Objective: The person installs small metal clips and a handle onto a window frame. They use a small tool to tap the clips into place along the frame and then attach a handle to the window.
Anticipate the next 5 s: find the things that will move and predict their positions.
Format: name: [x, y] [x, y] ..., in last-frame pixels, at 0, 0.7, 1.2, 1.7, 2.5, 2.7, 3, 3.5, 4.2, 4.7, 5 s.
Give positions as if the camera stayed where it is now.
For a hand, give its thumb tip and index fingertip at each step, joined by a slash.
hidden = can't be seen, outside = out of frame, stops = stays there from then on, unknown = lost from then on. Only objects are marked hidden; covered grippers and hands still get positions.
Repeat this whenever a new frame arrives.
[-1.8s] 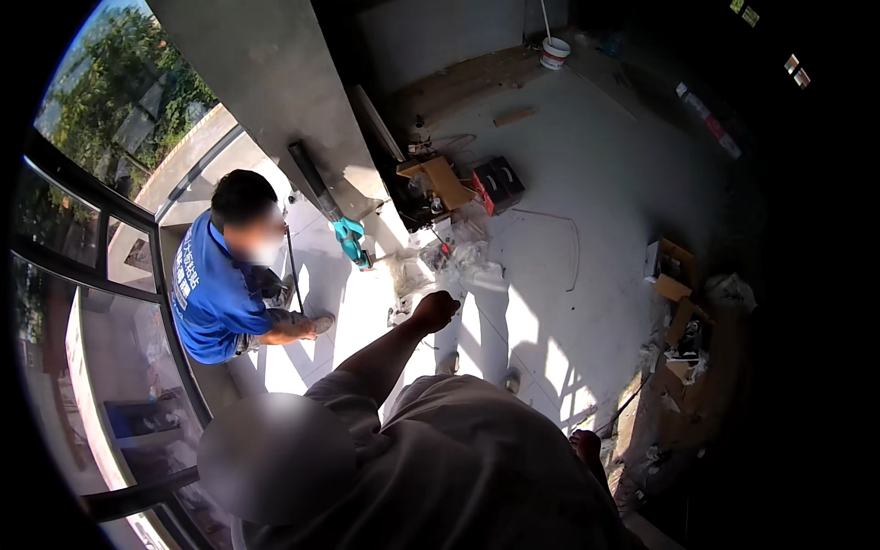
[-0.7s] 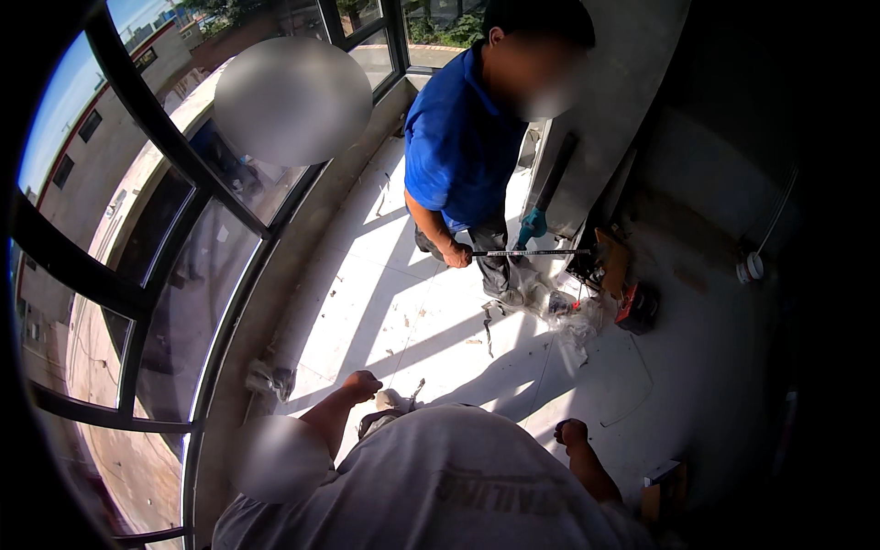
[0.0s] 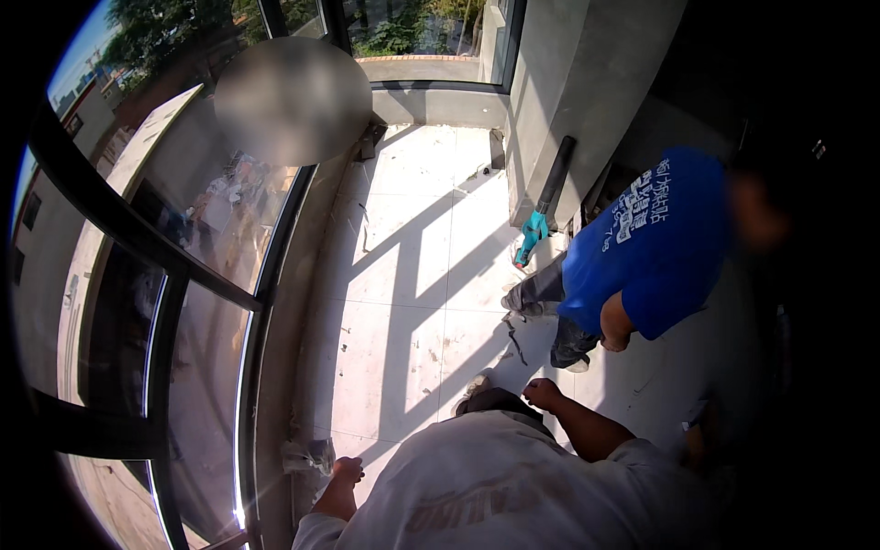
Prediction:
left hand: [364, 456]/[365, 465] [340, 372]/[342, 377] [329, 261]/[328, 269] [366, 208]/[359, 216] [345, 143]/[343, 148] [348, 123]/[351, 122] [416, 100]/[411, 99] [438, 180]/[437, 170] [482, 275]/[483, 273] [492, 394]/[489, 386] [451, 311]/[446, 304]
right hand: [527, 391]/[528, 395] [492, 251]/[493, 255] [517, 276]/[516, 279] [501, 235]/[502, 234] [447, 139]/[450, 146] [440, 178]/[441, 189] [415, 210]/[410, 221] [308, 297]/[305, 299] [302, 309]/[306, 309] [297, 374]/[298, 366] [287, 447]/[286, 442]

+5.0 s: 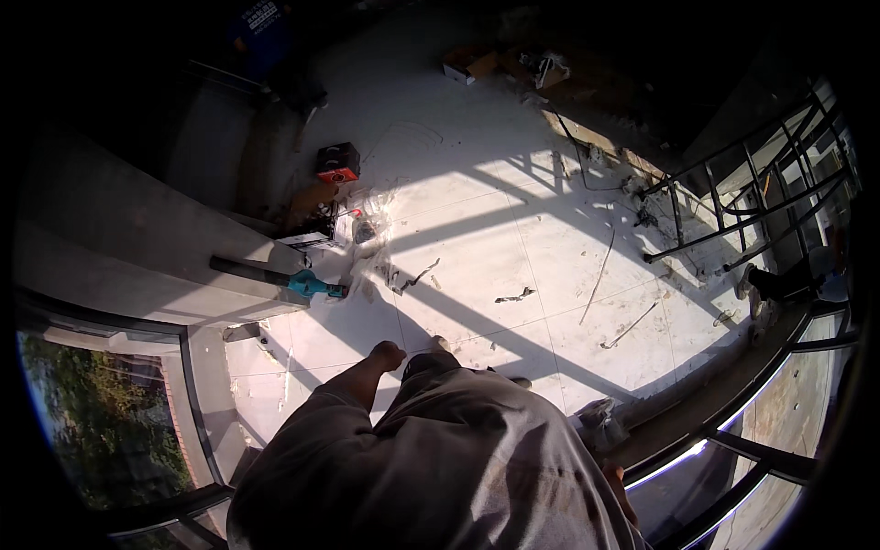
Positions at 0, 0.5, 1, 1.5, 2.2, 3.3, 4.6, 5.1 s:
small clear plastic parts bag: hidden [369, 233] [369, 233] [369, 233] [369, 233] [431, 209] [557, 369] [580, 393]
left hand: [404, 357]/[399, 364] [390, 346]/[387, 347] [344, 310]/[345, 318] [385, 266]/[384, 274] [402, 249]/[395, 247] [390, 200]/[387, 199] [534, 376]/[537, 378] [539, 410]/[542, 411]
right hand: [606, 455]/[600, 458] [575, 300]/[576, 310] [577, 305]/[577, 309] [462, 258]/[470, 264] [455, 278]/[463, 267] [398, 185]/[395, 187] [547, 336]/[555, 336] [536, 388]/[533, 388]

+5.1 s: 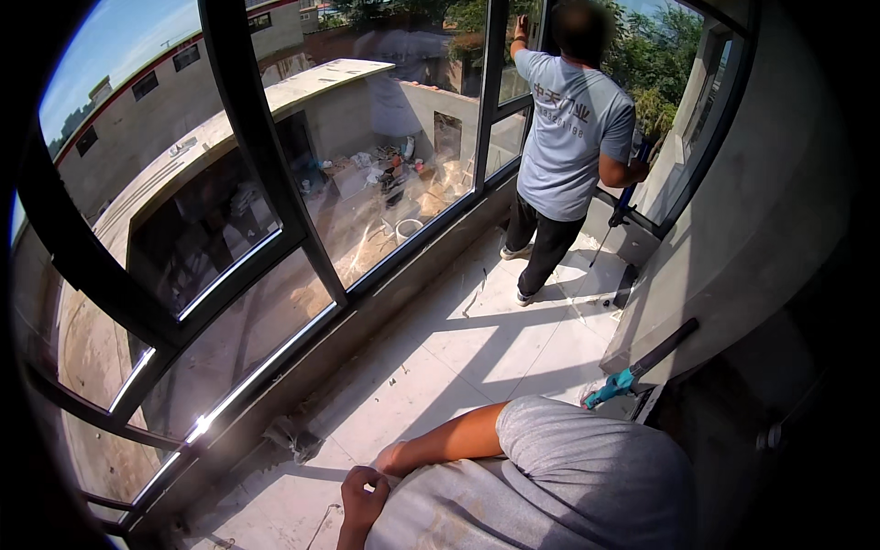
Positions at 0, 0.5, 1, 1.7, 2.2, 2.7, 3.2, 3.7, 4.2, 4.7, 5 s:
small clear plastic parts bag: [353, 493] [323, 479] [305, 453] [282, 411] [302, 410] [279, 399] [279, 399] hidden hidden hidden hidden
bunch of small black clips: hidden hidden hidden [283, 377] [291, 391] [287, 408] [280, 409] [280, 403] [279, 400] stops
small black clip: hidden hidden hidden hidden hidden hidden hidden [314, 401] [299, 409] [341, 400] [365, 394]
left hand: [382, 480]/[379, 481] [314, 501]/[310, 499] [285, 463]/[283, 461] [275, 425]/[275, 425] [309, 418]/[307, 416] [277, 409]/[288, 404] [278, 410]/[281, 402] [273, 400]/[277, 397] [281, 390]/[283, 394] [270, 356]/[272, 366] [272, 389]/[277, 393]
right hand: [391, 478]/[392, 474] [329, 492]/[333, 489] [301, 457]/[302, 457] [283, 379]/[286, 383] [291, 392]/[292, 393] [287, 405]/[285, 407] [283, 410]/[278, 410] [283, 392]/[286, 395] [286, 387]/[286, 387] [302, 346]/[304, 348] [345, 352]/[347, 354]

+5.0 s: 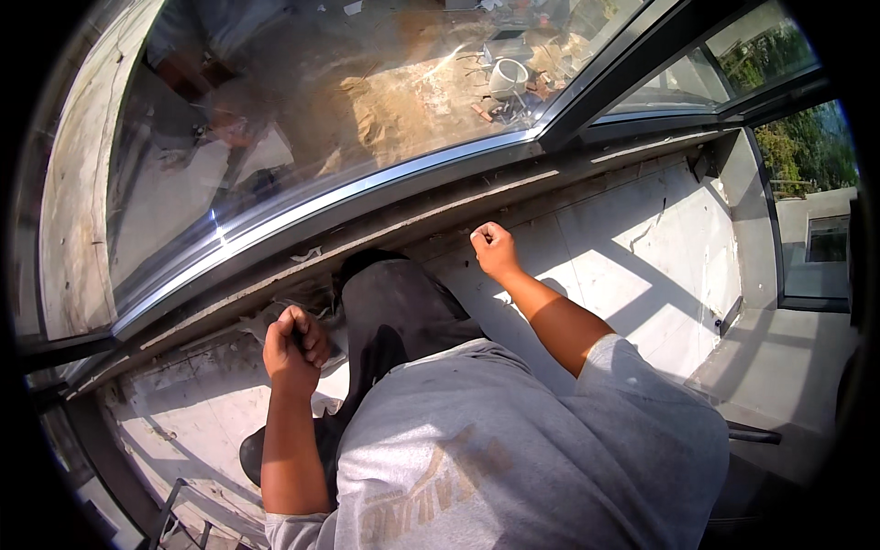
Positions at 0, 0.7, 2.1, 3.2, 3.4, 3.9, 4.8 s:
small black clip: [450, 302] [516, 293] [595, 83] [599, 80] [605, 82] hidden hidden
left hand: [286, 313]/[299, 329] [301, 371]/[304, 374] [247, 86]/[204, 127] [263, 81]/[215, 125] [266, 90]/[206, 139] [230, 386]/[235, 411] [245, 421]/[247, 442]
right hand: [475, 234]/[475, 239] [522, 301]/[526, 299] [590, 85]/[596, 92] [600, 87]/[617, 107] [584, 94]/[592, 109] [327, 302]/[329, 301] [335, 308]/[331, 294]

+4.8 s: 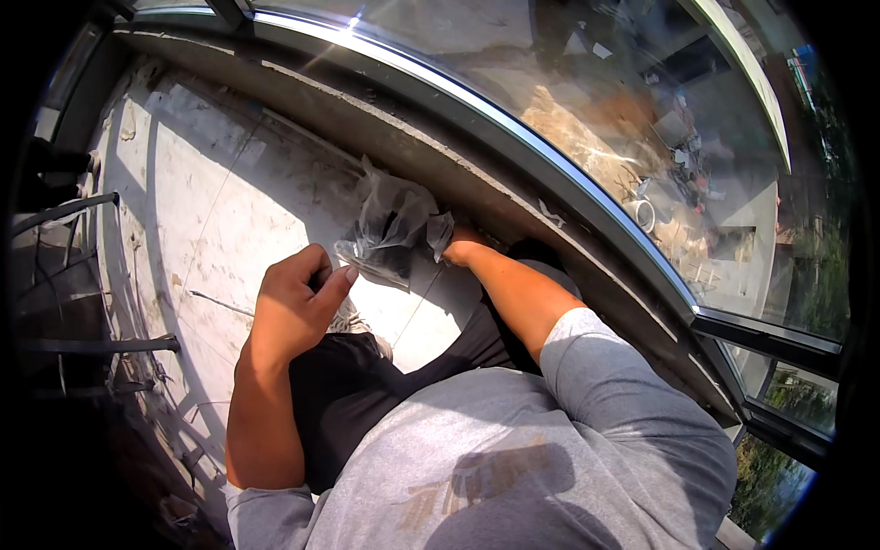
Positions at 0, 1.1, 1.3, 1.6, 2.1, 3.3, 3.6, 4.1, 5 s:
small clear plastic parts bag: [440, 234] [448, 255] [442, 253] [439, 248] [443, 252] [448, 243] [445, 232] [457, 235] [457, 235]
flat wooden stick tool: hidden hidden hidden hidden hidden hidden hidden [468, 211] [516, 247]
left hand: [352, 270]/[320, 290] [361, 272]/[331, 282] [357, 277]/[330, 287] [359, 279]/[334, 284] [358, 280]/[334, 283] [358, 275]/[330, 279] [362, 273]/[335, 275] [365, 272]/[338, 274] [422, 239]/[458, 246]
right hand: [445, 244]/[450, 230] [448, 245]/[444, 233] [438, 242]/[439, 230] [434, 237]/[436, 229] [438, 240]/[441, 223] [448, 220]/[448, 215] [460, 212]/[455, 202] [468, 212]/[467, 207] [442, 292]/[418, 239]

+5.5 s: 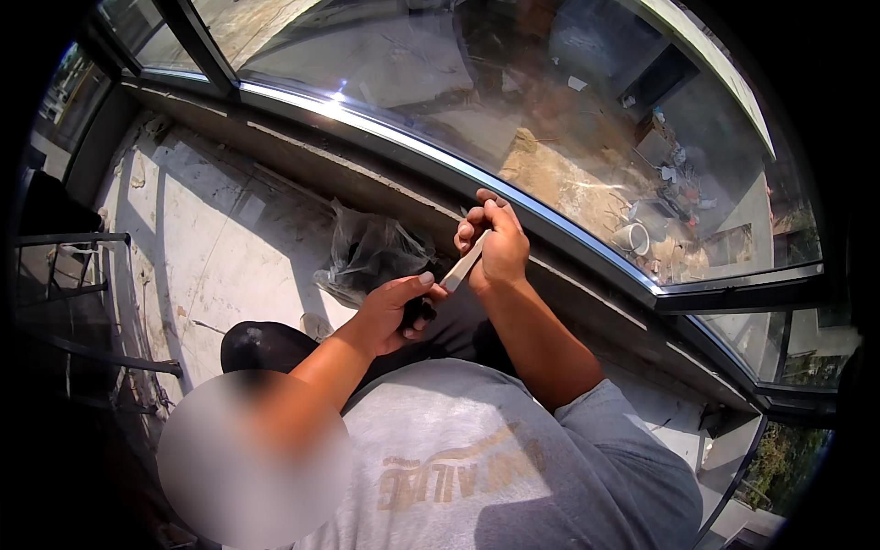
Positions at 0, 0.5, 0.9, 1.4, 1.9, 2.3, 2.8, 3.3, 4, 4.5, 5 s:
flat wooden stick tool: [466, 260] [489, 302] [545, 311] [682, 305] [722, 303] [721, 304] [723, 301] [722, 299] [719, 292] [475, 295] [471, 279]
bunch of small black clips: [415, 312] [417, 308] [419, 306] [421, 303] [423, 279] [432, 261] [435, 262] [445, 263] [436, 265] [432, 277] [428, 289]
left hand: [426, 277]/[437, 292] [472, 305]/[460, 318] [432, 354]/[424, 338] [428, 312]/[418, 325] [431, 284]/[420, 301] [442, 268]/[430, 286] [443, 268]/[432, 285] [451, 271]/[441, 287] [442, 274]/[434, 290] [448, 321]/[443, 328] [437, 296]/[429, 302]
right hand: [491, 204]/[482, 195] [501, 293]/[497, 285] [564, 311]/[552, 307] [682, 312]/[676, 319] [721, 301]/[718, 317] [719, 304]/[717, 322] [722, 305]/[719, 321] [723, 300]/[715, 318] [717, 297]/[712, 310] [456, 309]/[459, 308] [451, 290]/[449, 299]

